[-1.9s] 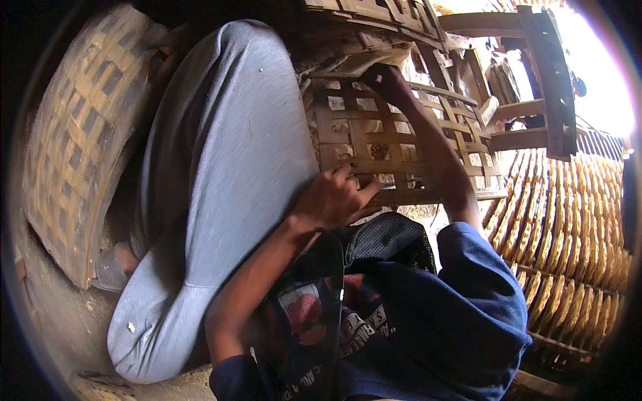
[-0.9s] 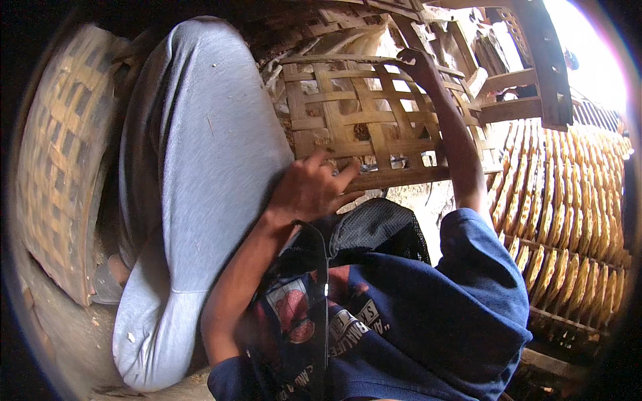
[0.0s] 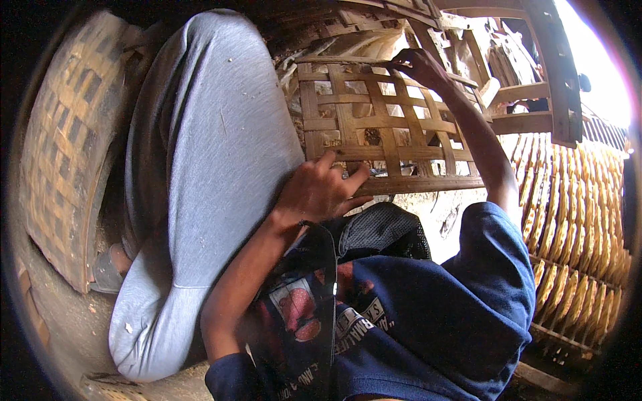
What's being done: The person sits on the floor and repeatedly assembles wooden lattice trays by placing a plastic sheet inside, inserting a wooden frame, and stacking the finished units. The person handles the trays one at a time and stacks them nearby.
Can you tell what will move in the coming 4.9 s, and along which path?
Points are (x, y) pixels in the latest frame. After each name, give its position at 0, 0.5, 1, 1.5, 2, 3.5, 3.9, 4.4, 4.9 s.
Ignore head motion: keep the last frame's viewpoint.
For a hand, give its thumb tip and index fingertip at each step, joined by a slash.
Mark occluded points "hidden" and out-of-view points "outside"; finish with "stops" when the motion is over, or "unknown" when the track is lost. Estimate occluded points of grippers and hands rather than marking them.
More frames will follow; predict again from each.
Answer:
woven bamboo lattice tray: (391, 124) (388, 124) (388, 121) (386, 120) (388, 125) (382, 127) (382, 125) (373, 123) (400, 107)
left hand: (368, 202)/(362, 170) (368, 201)/(365, 167) (365, 204)/(366, 165) (366, 202)/(365, 168) (367, 198)/(361, 165) (357, 206)/(354, 169) (354, 204)/(354, 171) (352, 203)/(356, 172) (362, 172)/(345, 152)
right hand: (393, 63)/(392, 60) (382, 64)/(387, 60) (381, 53)/(384, 60) (351, 61)/(355, 53) (350, 62)/(346, 51) (448, 83)/(450, 76) (458, 83)/(458, 76) (463, 81)/(465, 76) (491, 100)/(492, 97)

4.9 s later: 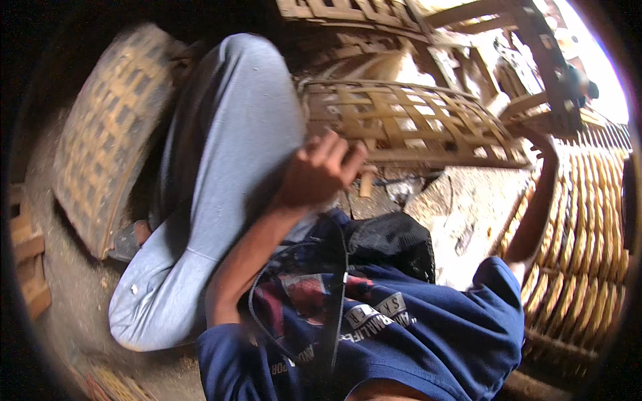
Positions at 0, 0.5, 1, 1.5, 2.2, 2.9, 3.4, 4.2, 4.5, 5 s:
woven bamboo lattice tray: (409, 122) (465, 105) (120, 105) (53, 144) (61, 95) (110, 114) (120, 126) (112, 128) stops
left hand: (367, 168)/(353, 150) (357, 146)/(316, 130) unknown
right hand: (499, 117)/(501, 113) (507, 82)/(508, 78) unknown

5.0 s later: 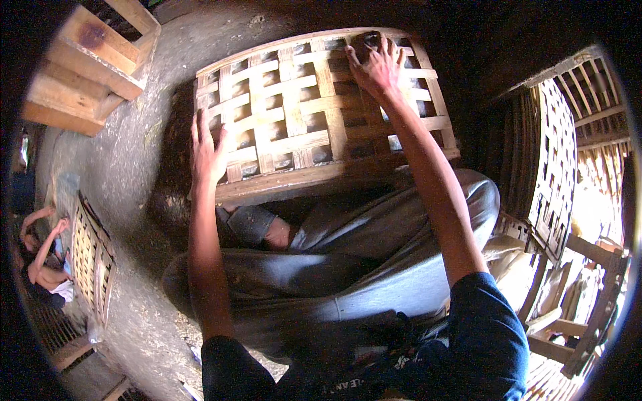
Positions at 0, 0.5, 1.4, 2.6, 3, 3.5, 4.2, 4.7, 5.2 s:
woven bamboo lattice tray: (321, 108) (351, 120) stops
translucent plastic sheet: hidden (495, 270) (476, 261) (476, 265) (483, 289) (515, 300) (563, 312) (577, 245) (100, 136)
left hand: (226, 127)/(202, 108) (213, 123)/(196, 107) (203, 115)/(182, 100) (195, 119)/(176, 104) (203, 112)/(185, 97) (205, 105)/(192, 89) (229, 93)/(230, 73) (600, 248)/(560, 29) (43, 217)/(53, 204)
right hand: (345, 50)/(363, 39) (331, 69)/(344, 49) (490, 285)/(487, 291) (490, 308)/(500, 302) (533, 333)/(533, 332) (588, 323)/(591, 322) unknown

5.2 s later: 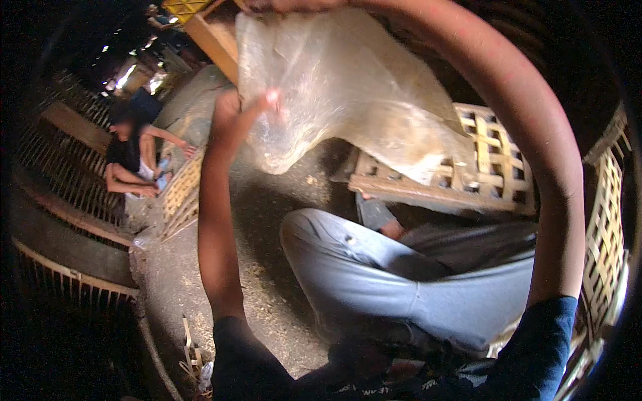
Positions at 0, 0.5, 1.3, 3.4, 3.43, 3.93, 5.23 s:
translucent plastic sheet: (346, 90) (371, 90) (426, 116) (454, 123) (451, 124) (416, 126) (397, 139)
left hand: (274, 97)/(276, 100) (277, 152)/(276, 141) (341, 103)/(344, 94) (398, 111)/(396, 107) (389, 114)/(388, 110) (298, 94)/(300, 91) (335, 126)/(332, 128)
right hand: (267, 9)/(275, 6) (408, 42)/(408, 39) (471, 77)/(470, 82) (502, 62)/(498, 66) (507, 61)/(502, 64) (515, 81)/(515, 86) (427, 114)/(431, 124)

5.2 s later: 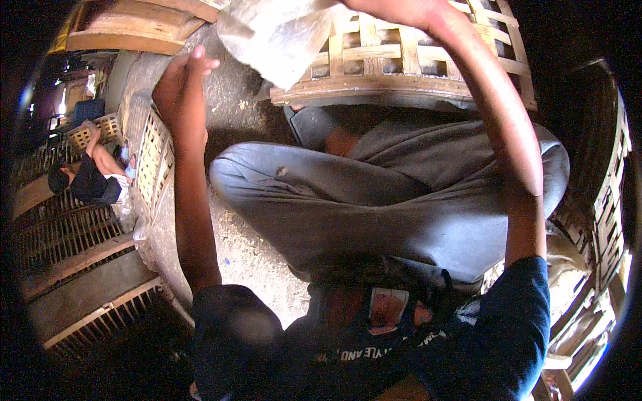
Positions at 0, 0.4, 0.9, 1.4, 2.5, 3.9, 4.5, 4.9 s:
translucent plastic sheet: (281, 35) (275, 46) (273, 42) (270, 13) (308, 15) (427, 15) (458, 62) (441, 57)
left hand: (202, 58)/(205, 59) (287, 164)/(292, 137) (271, 163)/(271, 130) (260, 36)/(254, 25) (282, 74)/(285, 67) unknown

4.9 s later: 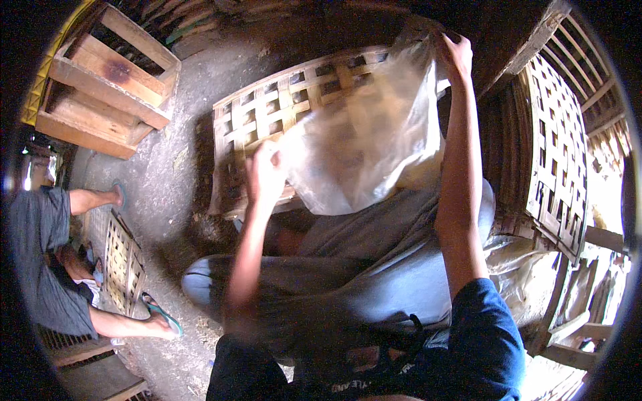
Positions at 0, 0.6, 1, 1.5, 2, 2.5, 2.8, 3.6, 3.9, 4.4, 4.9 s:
translucent plastic sheet: (366, 135) (334, 113) (319, 113) (322, 120) (328, 122) (320, 126) (326, 129) (329, 130) (343, 133) stops
left hand: (279, 150)/(275, 148) (218, 106)/(213, 111) (226, 119)/(214, 109) (214, 138)/(201, 124) (217, 149)/(195, 125) (215, 152)/(193, 117) (222, 153)/(218, 131) (230, 143)/(220, 134) (249, 137)/(237, 117) stops
right hand: (437, 30)/(446, 35) (409, 60)/(410, 63) (425, 58)/(421, 62) (411, 63)/(408, 68) (424, 84)/(401, 75) (432, 83)/(425, 75) (411, 72)/(416, 72) (400, 71)/(413, 52) (363, 34)/(394, 4) (503, 196)/(533, 167) (539, 198)/(543, 184)

